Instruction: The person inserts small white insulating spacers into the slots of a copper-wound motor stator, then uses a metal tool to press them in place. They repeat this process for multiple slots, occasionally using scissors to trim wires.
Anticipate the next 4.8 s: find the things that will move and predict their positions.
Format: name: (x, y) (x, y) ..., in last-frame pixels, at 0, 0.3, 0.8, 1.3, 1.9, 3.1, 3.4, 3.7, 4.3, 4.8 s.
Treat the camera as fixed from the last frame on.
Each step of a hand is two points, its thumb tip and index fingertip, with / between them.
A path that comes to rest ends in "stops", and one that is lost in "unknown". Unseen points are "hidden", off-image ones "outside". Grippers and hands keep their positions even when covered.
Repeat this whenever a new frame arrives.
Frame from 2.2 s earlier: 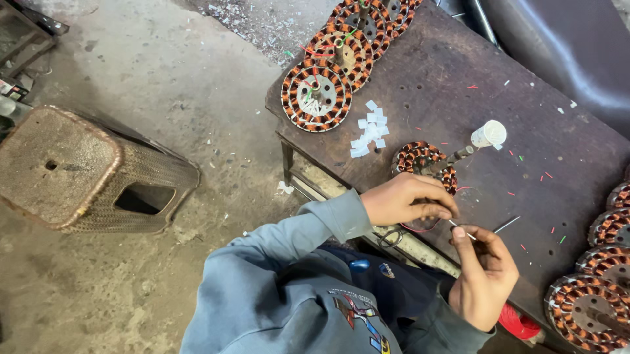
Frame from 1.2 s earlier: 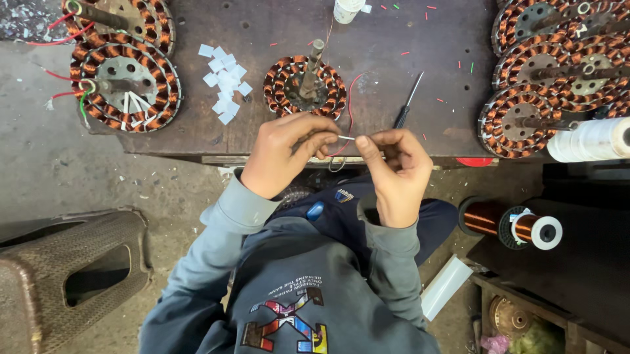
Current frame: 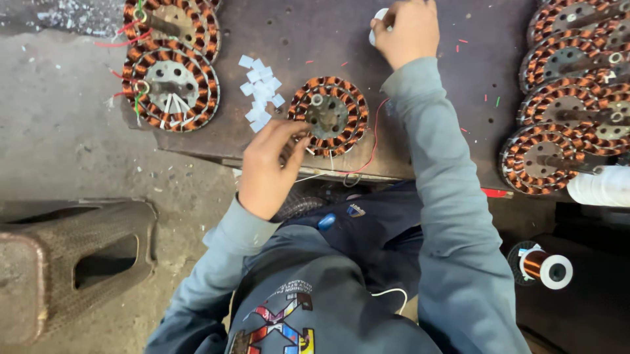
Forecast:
thin white insulating sleeve: hidden hidden hidden (347, 118) (347, 126) (381, 144) (382, 144) (377, 145) (367, 150) (349, 151)
left hand: (306, 143)/(306, 127) (320, 145)/(315, 133) (326, 148)/(322, 137) (328, 138)/(333, 124) (324, 142)/(331, 129) (343, 160)/(341, 148) (347, 161)/(344, 150) (346, 161)/(343, 150) (330, 158)/(334, 146) (334, 162)/(338, 141)
right hand: (374, 23)/(388, 25) (378, 26)/(389, 23) (399, 8)/(407, 6) (357, 107)/(368, 119) (348, 133)/(354, 125) (384, 151)/(397, 140) (383, 153)/(395, 138) (378, 153)/(388, 141) (367, 155)/(380, 151) (348, 156)/(359, 151)

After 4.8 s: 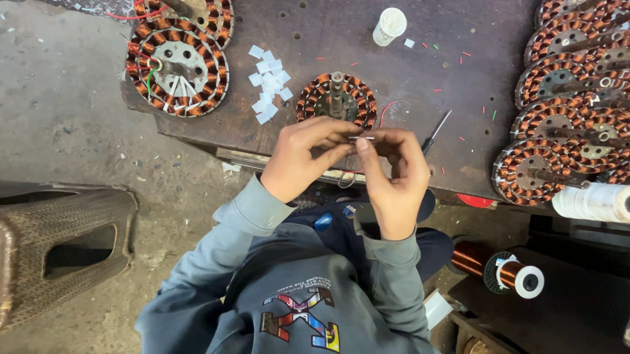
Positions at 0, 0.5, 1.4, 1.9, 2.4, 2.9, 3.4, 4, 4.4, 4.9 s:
thin white insulating sleeve: (362, 138) (355, 140) (341, 145) stops
thin white insulating sleeve: hidden hidden hidden hidden hidden (400, 86) (400, 82) (395, 86) (387, 94) (385, 98)
left hand: (347, 148)/(352, 127) (340, 152)/(346, 135) (344, 110)/(338, 100) (342, 113)/(340, 103) (340, 110)/(342, 101) (361, 111)/(359, 103) (363, 114)/(359, 109) (363, 115)/(359, 110) (362, 116)/(358, 110) (363, 126)/(359, 110)
right hand: (363, 141)/(373, 137) (366, 139)/(372, 141) (390, 31)/(401, 27) unknown

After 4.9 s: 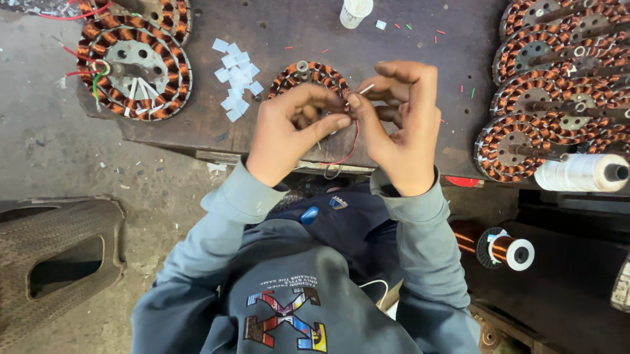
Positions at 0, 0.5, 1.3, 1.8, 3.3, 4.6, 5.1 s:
small white insulating paper square: hidden hidden hidden hidden (323, 191) (330, 158) hidden
left hand: (341, 122)/(337, 106) (339, 119)/(336, 99) (330, 120)/(334, 105) (259, 156)/(240, 119) (314, 194)/(319, 182) (279, 127)/(271, 114) (305, 147)/(304, 139)
right hand: (354, 98)/(386, 69) (348, 104)/(373, 78) (352, 109)/(368, 108) (452, 145)/(452, 140) (326, 197)/(330, 188) (331, 167)/(336, 166) (306, 155)/(315, 155)

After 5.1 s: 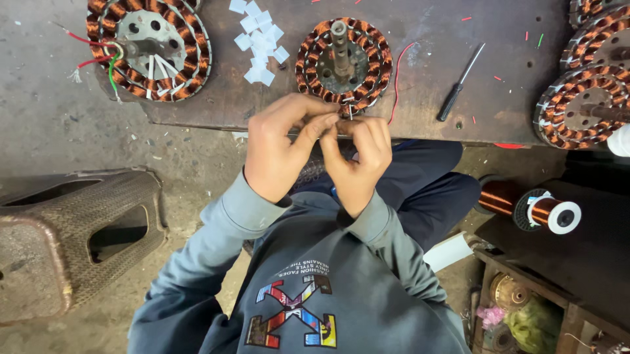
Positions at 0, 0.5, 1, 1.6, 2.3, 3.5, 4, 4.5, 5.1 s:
small white insulating paper square: hidden hidden hidden hidden hidden (273, 119) (344, 155) (360, 161) (364, 160)
left hand: (329, 118)/(327, 108) (330, 121)/(329, 114) (339, 153)/(340, 146) (335, 120)/(335, 110) (334, 120)/(332, 101) (276, 146)/(276, 123) (337, 157)/(339, 140) (348, 168)/(355, 146) (354, 167)/(352, 151)
right hand: (330, 125)/(340, 126) (331, 124)/(341, 122) (329, 142)/(342, 127) (335, 129)/(344, 134) (344, 140)/(352, 138) (342, 147)/(349, 146) (346, 169)/(352, 146) (361, 171)/(369, 154) (367, 163)/(371, 155)

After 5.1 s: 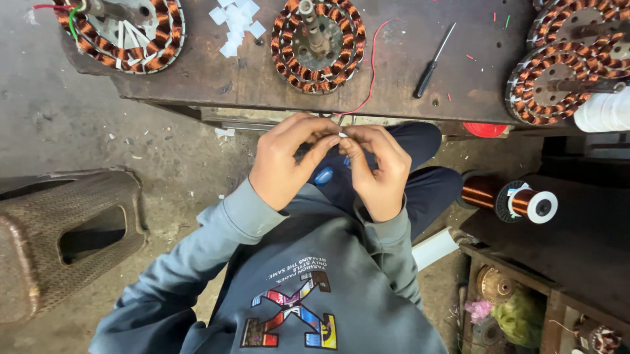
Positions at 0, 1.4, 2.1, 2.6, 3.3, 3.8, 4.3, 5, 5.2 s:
small white insulating paper square: (342, 135) (337, 130) (322, 78) hidden hidden hidden hidden hidden hidden
left hand: (332, 143)/(330, 126) (324, 125)/(330, 132) (320, 83)/(313, 70) (319, 88)/(317, 75) (316, 107)/(317, 90) (312, 105)/(315, 90) (306, 107)/(311, 88) (308, 92)/(305, 77) (308, 93)/(303, 79)
right hand: (346, 139)/(349, 130) (343, 136)/(345, 121) (335, 81)/(335, 71) (323, 92)/(325, 77) (323, 103)/(325, 77) (319, 101)/(327, 83) (315, 103)/(326, 89) (324, 103)/(331, 92) (326, 103)/(333, 89)

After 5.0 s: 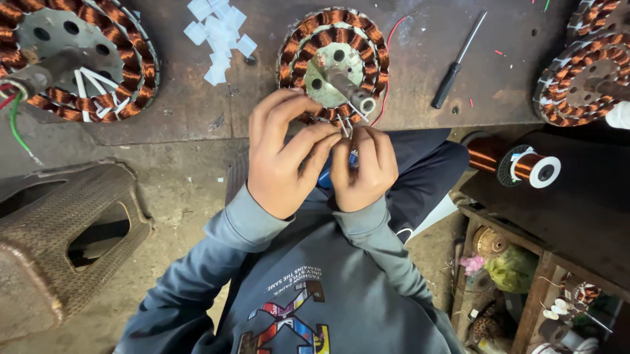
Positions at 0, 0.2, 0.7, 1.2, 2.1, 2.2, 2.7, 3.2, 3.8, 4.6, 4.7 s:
copper-wound motor stator with shaft: (333, 71) (335, 73) (333, 70) (328, 64) (328, 62) (333, 59) (322, 37) (322, 26) (322, 40) stops
left hand: (330, 139)/(328, 125) (330, 138)/(324, 125) (333, 142)/(329, 131) (338, 146)/(335, 134) (337, 137)/(336, 126) (339, 137)/(338, 126) (339, 131)/(336, 88) (357, 101)/(357, 88) (352, 112)/(357, 100) (343, 124)/(343, 112) (341, 123)/(342, 111)
right hand: (346, 137)/(354, 125) (349, 137)/(357, 123) (359, 129)/(364, 123) (354, 126)/(358, 120) (360, 116)/(367, 115) (356, 111)/(362, 107) (369, 109)/(372, 71) (366, 87)/(371, 57) (348, 103)/(360, 76) (344, 110)/(379, 55) (339, 110)/(377, 57)

